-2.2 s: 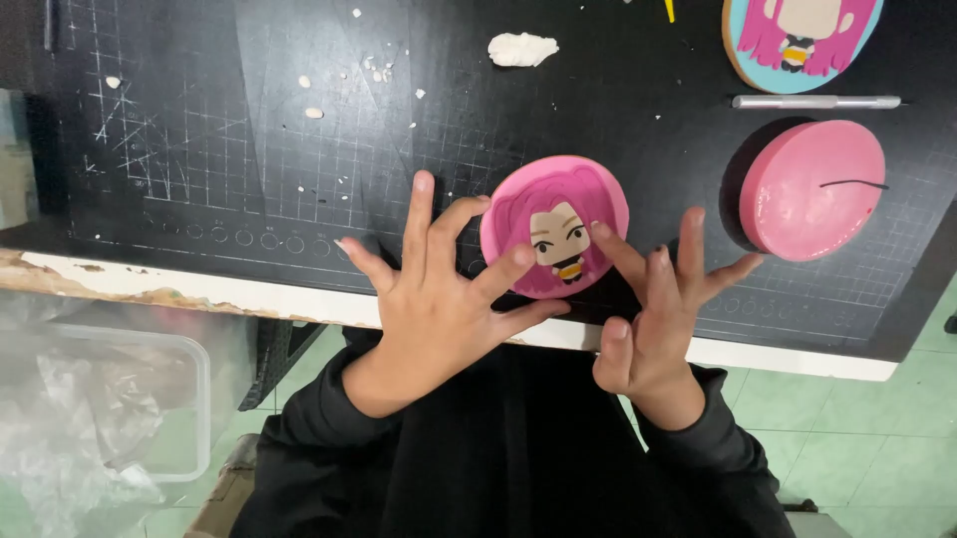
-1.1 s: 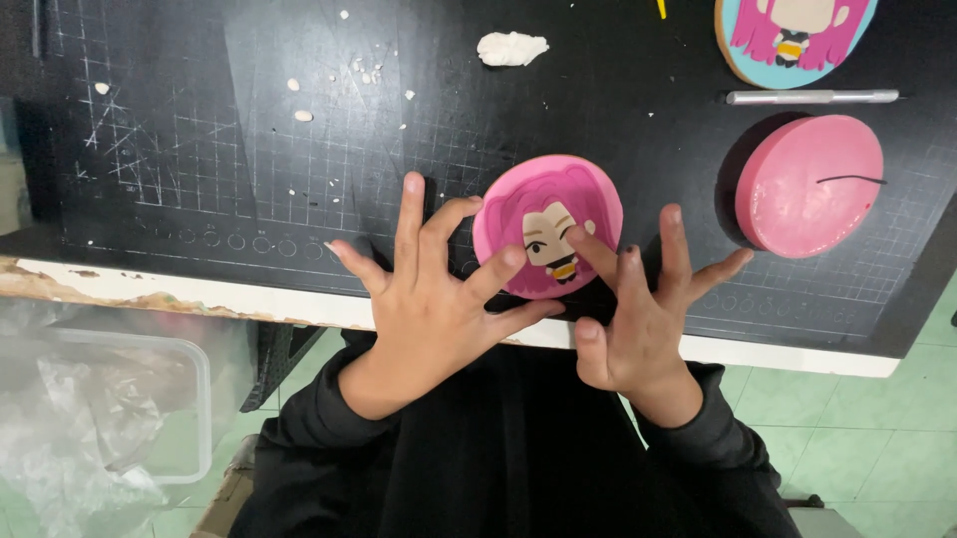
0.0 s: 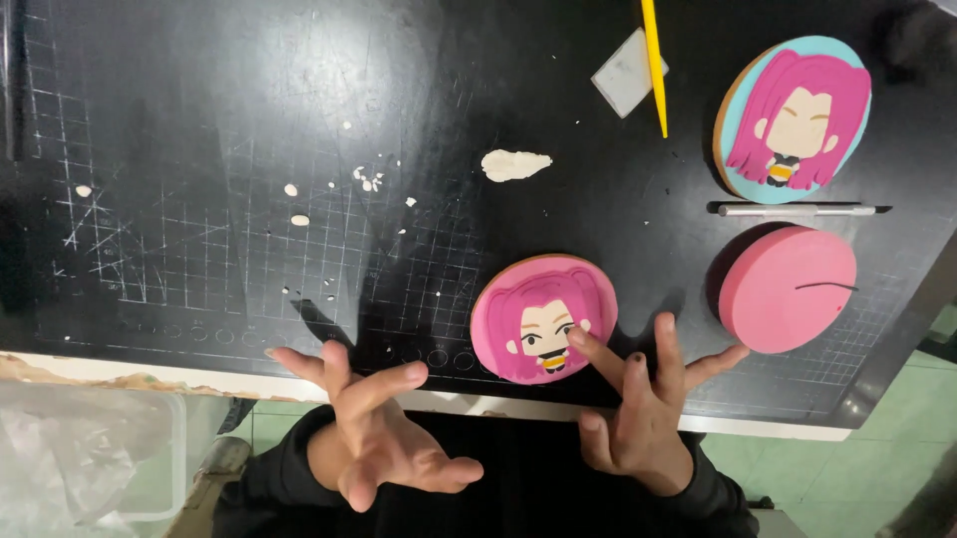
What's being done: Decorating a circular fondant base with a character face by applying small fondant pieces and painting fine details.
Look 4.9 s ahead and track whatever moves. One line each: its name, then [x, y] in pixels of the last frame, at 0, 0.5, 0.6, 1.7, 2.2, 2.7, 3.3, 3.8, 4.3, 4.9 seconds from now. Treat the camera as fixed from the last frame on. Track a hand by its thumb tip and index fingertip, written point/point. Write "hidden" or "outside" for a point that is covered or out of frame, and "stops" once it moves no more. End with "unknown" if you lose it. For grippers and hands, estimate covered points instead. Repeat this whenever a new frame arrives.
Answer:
left hand: [470, 478]/[356, 498] [469, 479]/[357, 496] [467, 477]/[355, 497] [460, 472]/[349, 500] [467, 478]/[378, 482] [479, 460]/[456, 396] [502, 446]/[493, 360] [546, 428]/[539, 333] [544, 433]/[536, 331] [538, 442]/[537, 335]
right hand: [588, 417]/[636, 359] [596, 442]/[661, 395] [573, 426]/[602, 341] [574, 426]/[600, 347] [570, 435]/[607, 370] [541, 452]/[577, 397] [548, 462]/[583, 396] [579, 458]/[624, 410] [552, 450]/[541, 356] [553, 464]/[573, 418]

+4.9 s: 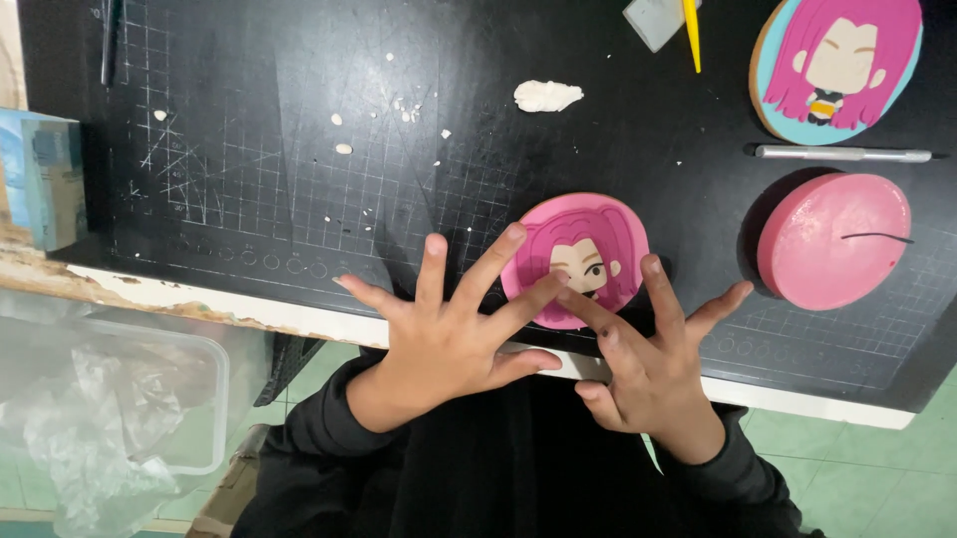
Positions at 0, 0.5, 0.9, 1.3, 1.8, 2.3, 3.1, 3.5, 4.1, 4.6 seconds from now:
yellow modelling tool: [692, 30] [692, 30] [692, 30] [692, 30] [692, 30] [735, 25] [663, 299] [659, 300] [655, 307] [648, 308]
left hand: [566, 378]/[567, 270] [547, 387]/[548, 276] [534, 392]/[536, 285] [539, 380]/[536, 277] [528, 373]/[531, 271] [528, 350]/[525, 268] [524, 351]/[521, 272] stops
right hand: [580, 394]/[602, 333] [622, 382]/[666, 321] [623, 378]/[661, 322] [606, 376]/[640, 311] outside outside/[744, 58] [594, 296]/[618, 288] [592, 295]/[618, 288] [587, 298]/[610, 291] [580, 301]/[607, 293]

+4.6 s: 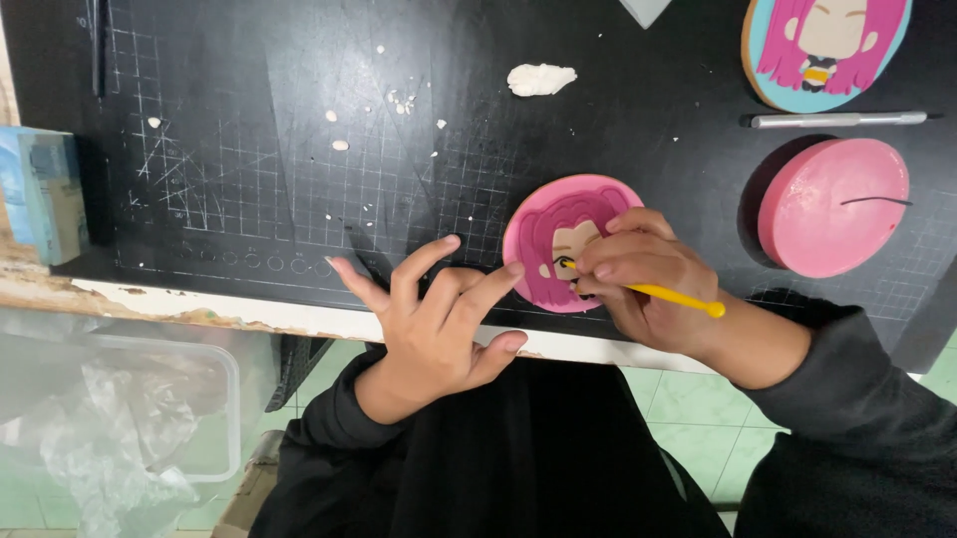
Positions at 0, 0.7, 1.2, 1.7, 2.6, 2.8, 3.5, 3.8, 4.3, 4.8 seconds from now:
yellow modelling tool: [649, 288] [700, 270] [693, 269] [692, 282] [682, 16] stops
white fondant lump: [540, 79] [540, 79] [540, 79] [540, 79] [540, 79] [546, 81] [590, 134] [593, 148] [583, 149] [515, 94]
left hand: [524, 341]/[516, 263] [517, 343]/[515, 263] [517, 343]/[515, 263] [516, 341]/[515, 261] [506, 173]/[523, 102] [526, 126]/[549, 49] [616, 172]/[625, 130] [611, 178]/[618, 152] [597, 173]/[604, 166] [541, 95]/[531, 54]
right hand: [582, 286]/[608, 276] [638, 258]/[661, 256] [631, 258]/[655, 256] [630, 263]/[657, 267] [639, 87]/[657, 79] [618, 116]/[629, 113] [633, 143]/[666, 96] [620, 147]/[652, 128] [612, 155]/[651, 124] [647, 113]/[677, 46]

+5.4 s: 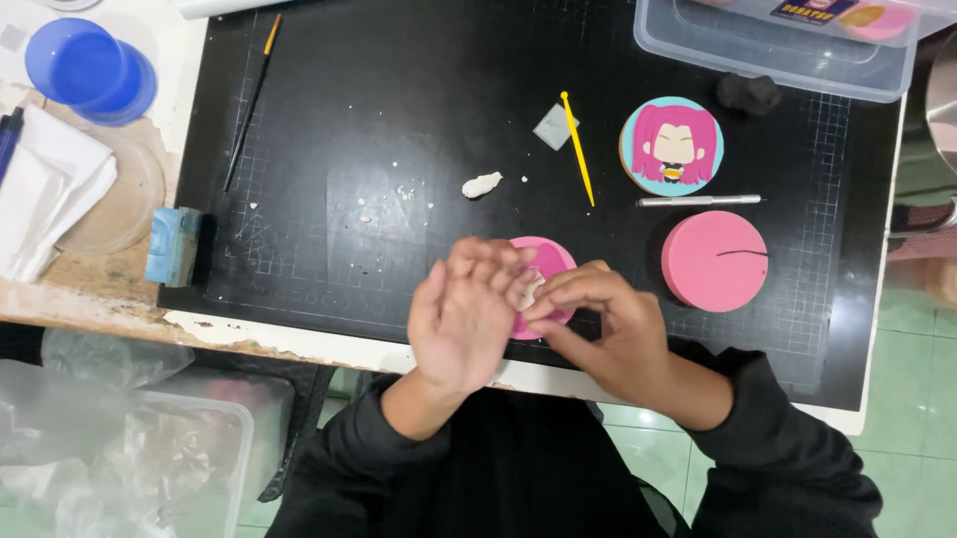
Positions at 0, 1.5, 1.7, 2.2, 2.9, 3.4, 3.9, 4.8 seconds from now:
left hand: [438, 264]/[487, 248] [432, 255]/[474, 250] [435, 255]/[479, 251] [437, 253]/[480, 251] [434, 256]/[480, 256] [423, 269]/[469, 265] [353, 275]/[390, 259] [306, 299]/[335, 266]
right hand: [525, 332]/[548, 299] [542, 404]/[511, 363] [540, 400]/[511, 358] [538, 396]/[509, 354] [526, 343]/[526, 336] [500, 323]/[499, 326] [543, 299]/[561, 280] [552, 299]/[546, 287]

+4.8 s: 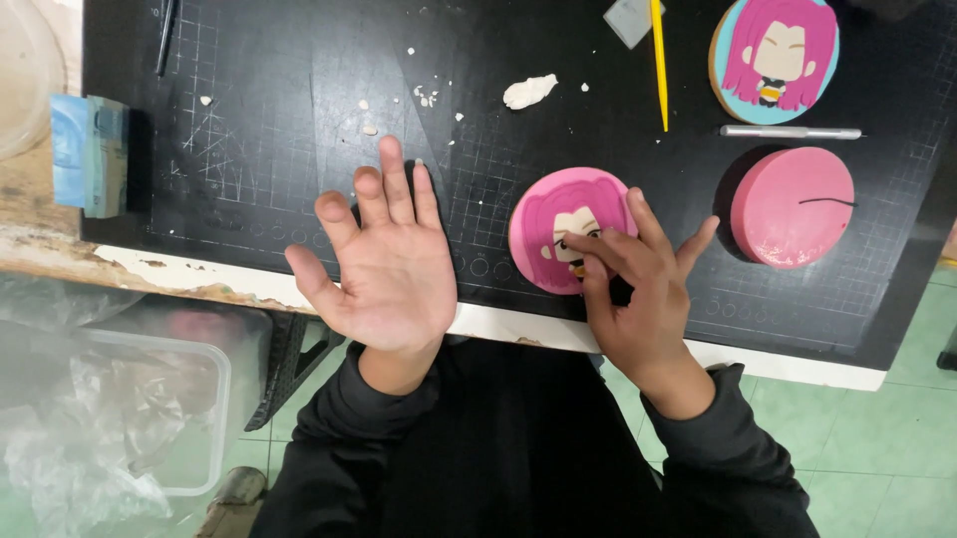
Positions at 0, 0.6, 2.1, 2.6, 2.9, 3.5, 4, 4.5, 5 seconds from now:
white fondant lump: [529, 91] [529, 91] [529, 91] [529, 91] [529, 91] [529, 91] [529, 91] [565, 98] [596, 139]
left hand: [292, 253]/[334, 213] [292, 254]/[335, 214] [292, 254]/[333, 213] [290, 254]/[334, 216] [291, 255]/[334, 217] [292, 254]/[335, 217] [549, 161]/[556, 89] [583, 122]/[584, 88] [625, 158]/[627, 127]
right hand: [599, 255]/[593, 240] [607, 257]/[603, 243] [625, 263]/[607, 237] [623, 267]/[611, 240] [624, 267]/[606, 244] [615, 268]/[600, 240] [699, 213]/[718, 158] [641, 116]/[665, 55] [632, 147]/[665, 94]

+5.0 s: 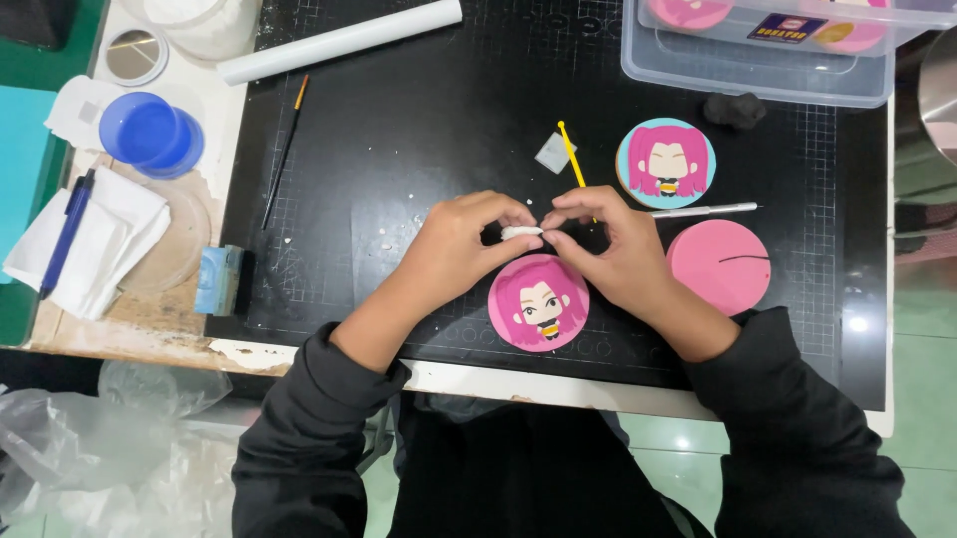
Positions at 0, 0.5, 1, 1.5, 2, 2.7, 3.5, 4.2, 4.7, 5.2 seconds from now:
white fondant lump: [520, 233] [517, 232] [488, 213] stops
left hand: [538, 242]/[534, 223] [532, 241]/[531, 222] [502, 221]/[502, 187] [454, 244]/[506, 220] [424, 252]/[466, 227] [425, 249]/[465, 225] [435, 247]/[479, 225] [433, 252]/[477, 227] [433, 251]/[479, 226] [441, 254]/[490, 230]
right hand: [546, 236]/[555, 202] [551, 229]/[568, 199] [560, 229]/[586, 191] [523, 317]/[535, 303] [544, 371]/[506, 348] [546, 381]/[505, 341] [566, 358]/[527, 308] [556, 369]/[519, 323] [553, 370]/[516, 324] [521, 316]/[518, 282]

